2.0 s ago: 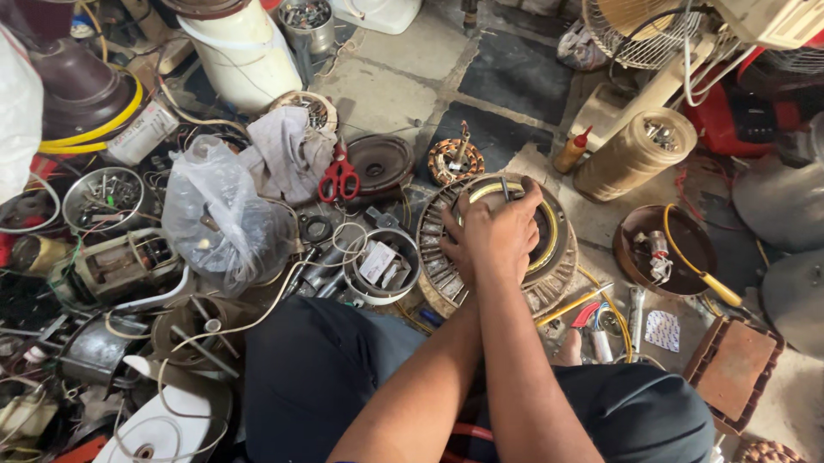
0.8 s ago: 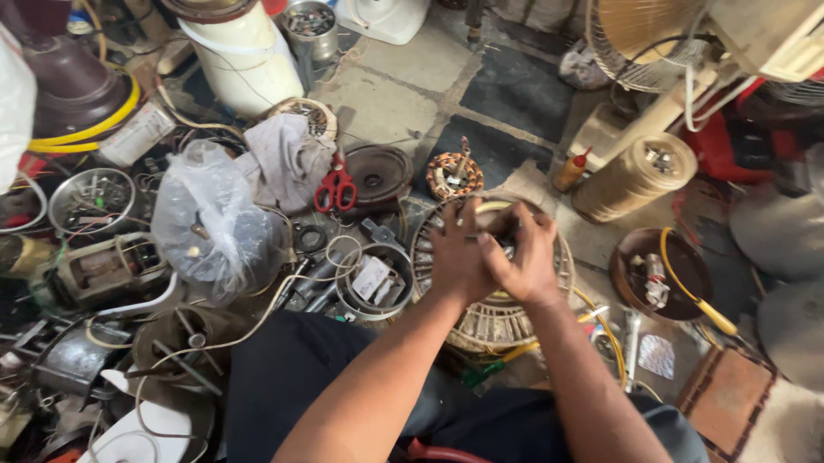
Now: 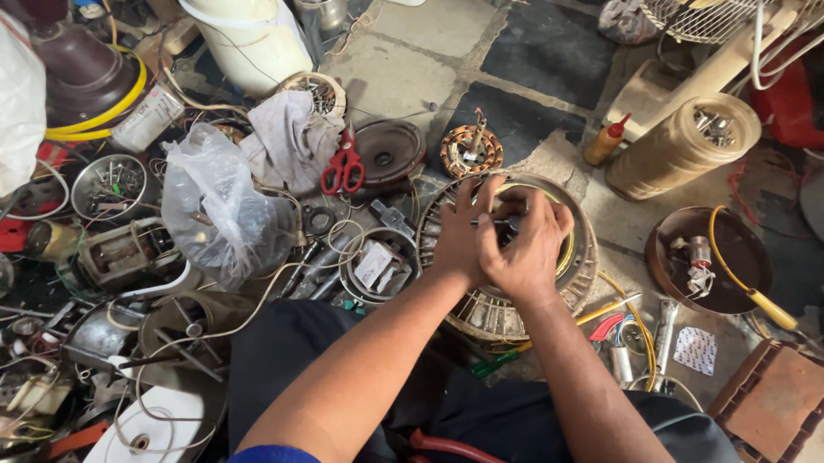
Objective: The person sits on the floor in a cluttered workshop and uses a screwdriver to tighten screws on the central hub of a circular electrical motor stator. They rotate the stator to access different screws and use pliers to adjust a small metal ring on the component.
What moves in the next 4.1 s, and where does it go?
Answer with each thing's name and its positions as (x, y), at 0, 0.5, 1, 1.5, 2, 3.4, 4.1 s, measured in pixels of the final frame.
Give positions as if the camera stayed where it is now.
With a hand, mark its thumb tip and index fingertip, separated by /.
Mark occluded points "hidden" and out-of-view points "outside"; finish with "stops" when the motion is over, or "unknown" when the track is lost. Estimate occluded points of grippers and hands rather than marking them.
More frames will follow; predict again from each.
metal bearing puller with crossbar and bearing: (507, 228) (516, 230) (513, 204) (515, 197) (519, 194) (521, 198) (523, 200)
left hand: (509, 250)/(508, 196) (508, 261)/(523, 197) (514, 229)/(496, 190) (508, 223)/(499, 191) (509, 229)/(501, 192) (518, 231)/(505, 195) (539, 246)/(507, 191)
right hand: (483, 223)/(508, 198) (494, 221)/(504, 220) (492, 192)/(545, 169) (502, 196)/(545, 176) (512, 193)/(527, 180) (507, 201)/(535, 197) (506, 195)/(549, 203)

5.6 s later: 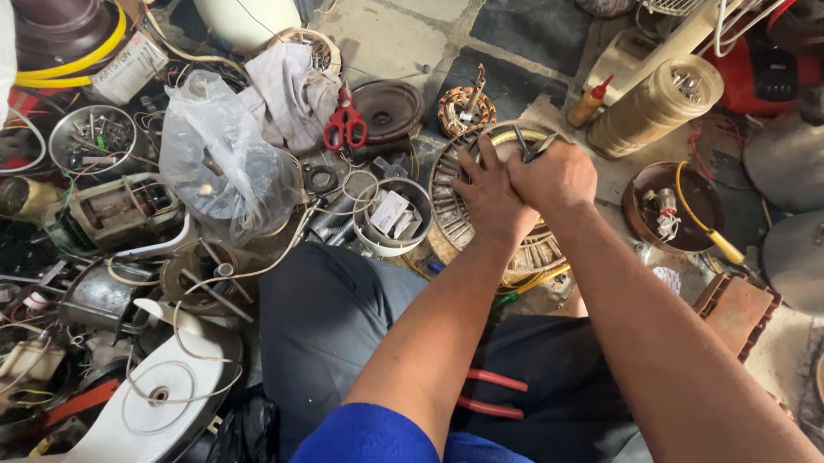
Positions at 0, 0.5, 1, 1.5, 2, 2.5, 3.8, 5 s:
metal bearing puller with crossbar and bearing: (528, 152) (524, 158) (527, 160) (524, 166) (526, 150) (519, 165) (634, 235) (601, 246)
left hand: (539, 194)/(510, 150) (515, 193)/(503, 150) (512, 188)/(504, 160) (514, 191)/(506, 167) (529, 189)/(507, 135) (519, 196)/(509, 159) (653, 258)/(650, 210) (586, 260)/(581, 248)
right hand: (514, 152)/(546, 162) (502, 160)/(518, 152) (504, 163)/(525, 146) (543, 158)/(568, 136) (514, 133)/(517, 139) (518, 124)/(514, 142) (657, 200)/(628, 206) (646, 217)/(619, 222)

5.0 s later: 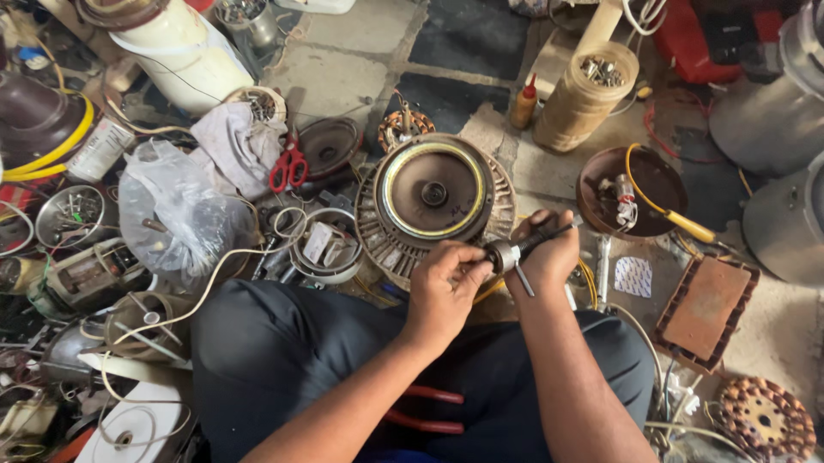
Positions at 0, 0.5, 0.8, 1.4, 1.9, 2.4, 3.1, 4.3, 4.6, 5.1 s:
metal bearing puller with crossbar and bearing: (518, 250) (523, 251) (518, 244) (462, 238) (462, 237) (454, 240) (442, 257) (417, 260) (405, 259) (414, 259)
left hand: (489, 267)/(482, 257) (493, 262)/(489, 256) (494, 259)/(481, 227) (464, 261)/(449, 220) (458, 254)/(443, 223) (462, 250)/(437, 184) (376, 195)/(412, 220) (403, 231)/(406, 240) (401, 224)/(401, 238) (385, 226)/(395, 245)
right hand: (571, 212)/(542, 222) (565, 212)/(539, 224) (573, 212)/(541, 219) (515, 214)/(484, 217) (500, 224)/(481, 225) (445, 262)/(454, 251) (453, 295)/(455, 243) (419, 274)/(428, 241) (409, 282)/(403, 249) (450, 449)/(424, 379)

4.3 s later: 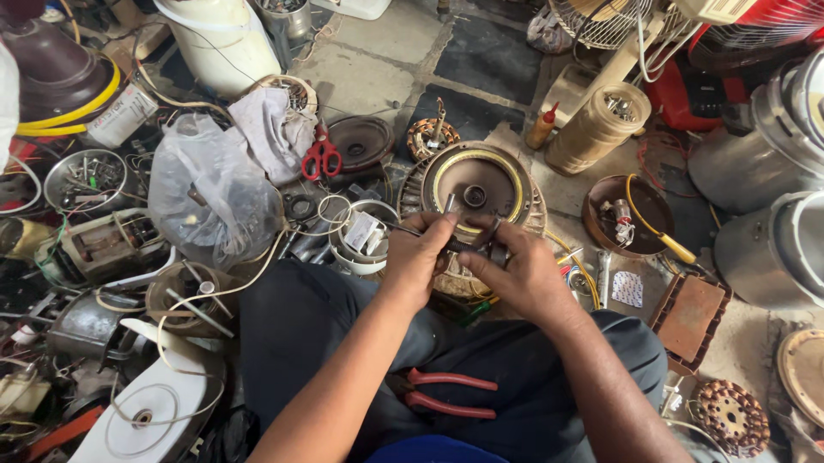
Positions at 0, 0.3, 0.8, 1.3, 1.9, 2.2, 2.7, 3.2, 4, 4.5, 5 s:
metal bearing puller with crossbar and bearing: (461, 246) (450, 243) (455, 245) (458, 236) (492, 254) (480, 252) (461, 240) (465, 239) (457, 242) (470, 243) (463, 247)
red-handled pliers: (433, 391) (433, 391) (433, 391) (433, 391) (433, 391) (433, 391) (429, 386) (615, 322) (498, 264) (551, 279) (570, 281)
left hand: (449, 218)/(448, 227) (446, 211)/(443, 225) (431, 212)/(438, 231) (426, 200)/(431, 219) (466, 221)/(469, 235) (457, 235)/(482, 242) (440, 220)/(446, 249) (450, 218)/(446, 250) (448, 226)/(447, 259) (454, 230)/(453, 254) (457, 234)/(449, 256)
right hand: (467, 258)/(474, 229) (457, 264)/(459, 232) (461, 433)/(442, 364) (456, 369)/(462, 325) (488, 272)/(505, 252) (474, 265)/(489, 227) (454, 405)/(439, 366) (562, 338)/(601, 318) (517, 311)/(529, 269) (509, 313)/(533, 280) (510, 310)/(532, 286)

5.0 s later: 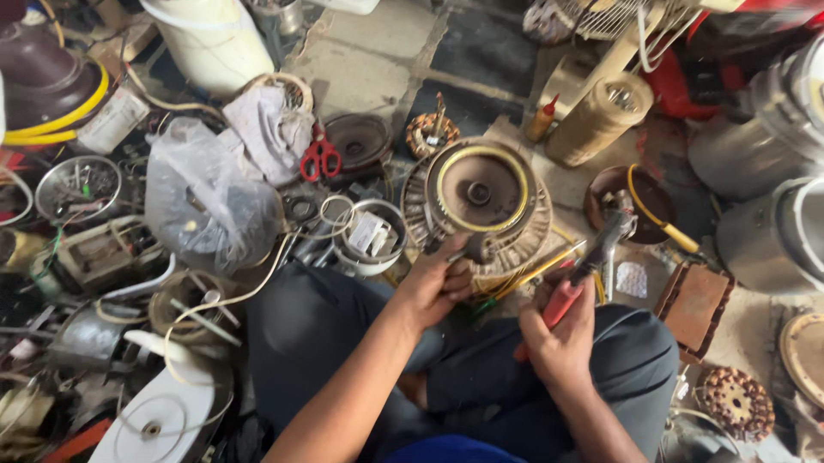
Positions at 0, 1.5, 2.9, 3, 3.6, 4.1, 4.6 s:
metal bearing puller with crossbar and bearing: (466, 248) (464, 285) (468, 279) (463, 282) (431, 274) (425, 241) (389, 264)
red-handled pliers: (577, 280) (466, 337) (466, 337) (466, 337) (457, 339) (472, 315) (512, 330)
left hand: (460, 235)/(452, 257) (428, 228)/(445, 253) (480, 288)/(461, 281) (476, 292)/(459, 284) (453, 278)/(427, 264) (431, 244)/(416, 233) (393, 274)/(398, 252)
right hand: (515, 310)/(536, 285) (484, 307)/(493, 297) (507, 252)/(504, 279) (501, 251)/(498, 280) (459, 331)/(470, 317) (474, 337)/(477, 327) (553, 385)/(523, 327)

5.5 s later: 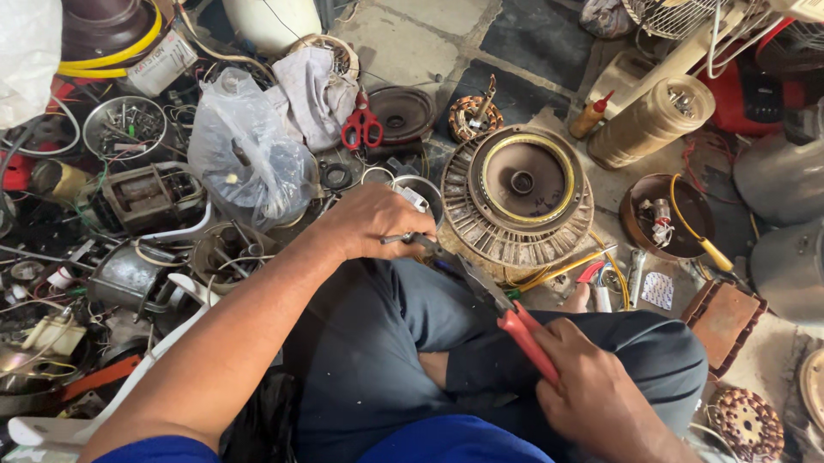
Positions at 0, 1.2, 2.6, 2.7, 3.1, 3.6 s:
metal bearing puller with crossbar and bearing: (425, 243) (451, 283) (459, 243) (458, 242) (464, 235) (475, 220)
red-handled pliers: (512, 319) (548, 365) (526, 367) (542, 356) (569, 321) (575, 327)
left hand: (421, 252)/(425, 235) (455, 279)/(438, 267) (452, 209)/(475, 235) (452, 212)/(470, 245) (458, 208)/(466, 239) (474, 216)/(475, 197)
right hand: (547, 385)/(515, 307) (592, 428)/(548, 358) (541, 444)/(514, 399) (554, 423)/(535, 377) (542, 367)/(543, 327) (549, 368)/(554, 345)

